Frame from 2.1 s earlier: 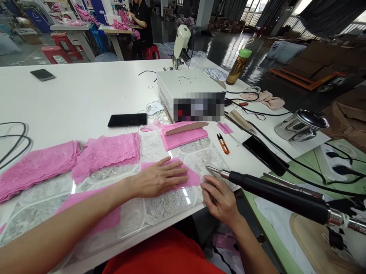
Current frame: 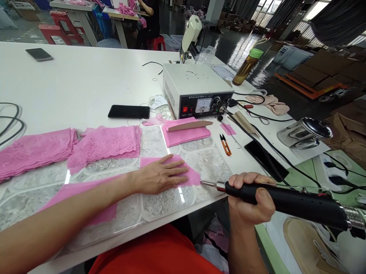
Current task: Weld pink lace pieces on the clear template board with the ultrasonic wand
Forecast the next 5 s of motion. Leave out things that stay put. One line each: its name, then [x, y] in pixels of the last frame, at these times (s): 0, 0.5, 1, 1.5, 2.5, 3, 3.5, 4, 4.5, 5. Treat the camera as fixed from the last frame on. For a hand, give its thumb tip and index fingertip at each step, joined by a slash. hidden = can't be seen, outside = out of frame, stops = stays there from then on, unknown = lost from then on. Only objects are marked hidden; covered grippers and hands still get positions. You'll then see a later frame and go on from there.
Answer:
black ultrasonic welding wand: [292, 202] [292, 202] [260, 195] [219, 189] [192, 190] [192, 190] [191, 190] [203, 187] [196, 191] [192, 191]
left hand: [177, 186]/[188, 180] [173, 183]/[185, 177] [144, 190]/[158, 182] [142, 190]/[156, 181] [139, 210]/[155, 184] [139, 210]/[154, 183] [140, 210]/[155, 183] [136, 212]/[151, 186] stops
right hand: [257, 189]/[259, 183] [257, 192]/[258, 186] [252, 196]/[250, 182] [206, 191]/[203, 176] [167, 189]/[165, 178] [165, 190]/[166, 179] [164, 190]/[165, 179] [179, 187]/[177, 176] [170, 191]/[169, 180] [166, 190]/[166, 180]

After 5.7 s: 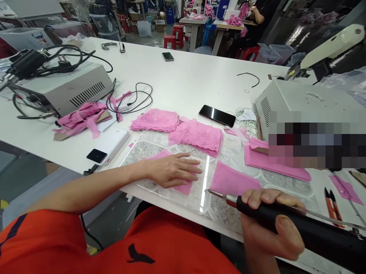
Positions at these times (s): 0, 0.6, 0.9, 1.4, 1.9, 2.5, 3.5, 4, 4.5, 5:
black ultrasonic welding wand: [306, 230] [276, 225] [272, 222] [274, 223] [271, 224] [267, 221] [205, 190] [219, 182] [232, 187] [237, 190]
left hand: [188, 186]/[199, 183] [173, 198]/[187, 186] [173, 198]/[187, 186] [173, 198]/[186, 185] [173, 198]/[187, 185] [173, 199]/[186, 186] [137, 167]/[154, 172] [159, 162]/[157, 157] [158, 152]/[158, 156] [161, 151]/[161, 155]
right hand: [277, 214]/[277, 203] [248, 212]/[246, 199] [242, 209]/[242, 196] [243, 210]/[243, 198] [239, 209]/[240, 199] [235, 206]/[238, 201] [190, 183]/[194, 167] [200, 172]/[202, 158] [209, 175]/[212, 163] [212, 178]/[215, 165]

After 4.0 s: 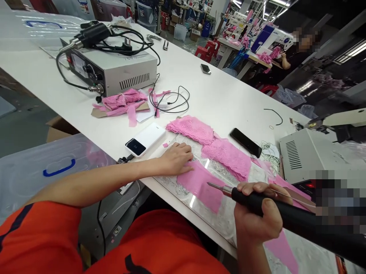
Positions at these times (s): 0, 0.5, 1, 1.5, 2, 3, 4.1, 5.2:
black ultrasonic welding wand: [297, 221] [304, 228] [308, 232] [299, 228] [291, 224] [240, 185] [224, 179] [233, 171]
left hand: [191, 169]/[188, 163] [191, 159]/[189, 162] [194, 158]/[192, 162] [182, 162]/[195, 173] [172, 162]/[183, 172] [165, 163]/[183, 170] [169, 165]/[184, 170] [159, 171]/[174, 174]
right hand: [264, 200]/[271, 188] [269, 205]/[276, 195] [270, 209]/[277, 198] [271, 212]/[277, 199] [270, 213]/[274, 200] [212, 172]/[217, 165] [198, 170]/[204, 163] [204, 161]/[210, 156]

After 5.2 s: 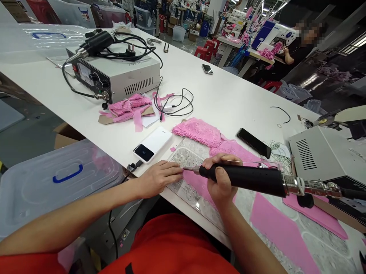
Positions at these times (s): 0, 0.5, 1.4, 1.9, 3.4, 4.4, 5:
black ultrasonic welding wand: [250, 178] [248, 175] [280, 173] [279, 173] outside [362, 228] outside
left hand: [169, 176]/[184, 179] [167, 175]/[184, 177] [198, 179]/[204, 176] [198, 180]/[204, 177] [228, 201]/[233, 193] [229, 203]/[234, 194] [212, 183]/[216, 175]
right hand: [218, 167]/[224, 162] [218, 164]/[224, 161] [248, 158]/[254, 157] [247, 158]/[253, 157] [320, 204]/[325, 201] [309, 200]/[314, 199] [315, 205]/[321, 202]

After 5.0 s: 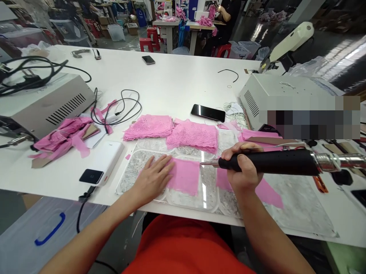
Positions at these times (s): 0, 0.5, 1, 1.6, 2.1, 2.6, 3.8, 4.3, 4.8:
black ultrasonic welding wand: [274, 163] [278, 164] [279, 165] [277, 167] [274, 166] [268, 170] [244, 156] [242, 153] [222, 148]
left hand: [172, 174]/[177, 164] [190, 201]/[196, 187] [191, 210]/[200, 196] [190, 211]/[200, 200] [190, 211]/[199, 200] [190, 212]/[200, 202] [165, 174]/[171, 165] stops
right hand: [239, 156]/[244, 151] [240, 157]/[245, 151] [241, 158]/[245, 152] [240, 165]/[241, 158] [237, 164]/[239, 159] [236, 174]/[235, 166] [213, 150]/[218, 147] [212, 149]/[217, 148] [195, 146]/[200, 143]

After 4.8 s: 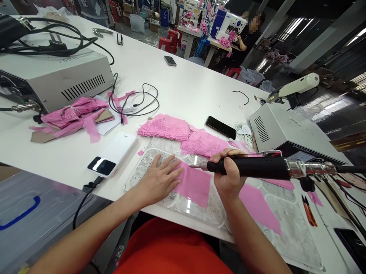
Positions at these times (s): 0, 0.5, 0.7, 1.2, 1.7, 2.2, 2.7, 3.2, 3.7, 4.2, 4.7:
black ultrasonic welding wand: [256, 167] [252, 165] [251, 165] [235, 160] [226, 159] [226, 159] [219, 159] [257, 165] [267, 174] [349, 192] [328, 184]
left hand: [179, 179]/[183, 170] [179, 179]/[183, 169] [177, 178]/[182, 169] [158, 189]/[164, 179] [158, 189]/[163, 179] [157, 190]/[161, 180] [154, 191]/[159, 181] [148, 186]/[157, 180] [152, 187]/[160, 175] [202, 203]/[211, 199] [229, 191]/[233, 190]
right hand: [225, 158]/[230, 157] [221, 157]/[227, 156] [222, 157]/[227, 156] [207, 152]/[212, 151] [198, 153]/[203, 151] [197, 154]/[202, 153] [191, 156]/[196, 154] [226, 157]/[230, 152] [235, 165]/[238, 158] [311, 178]/[308, 170] [301, 175]/[298, 168]

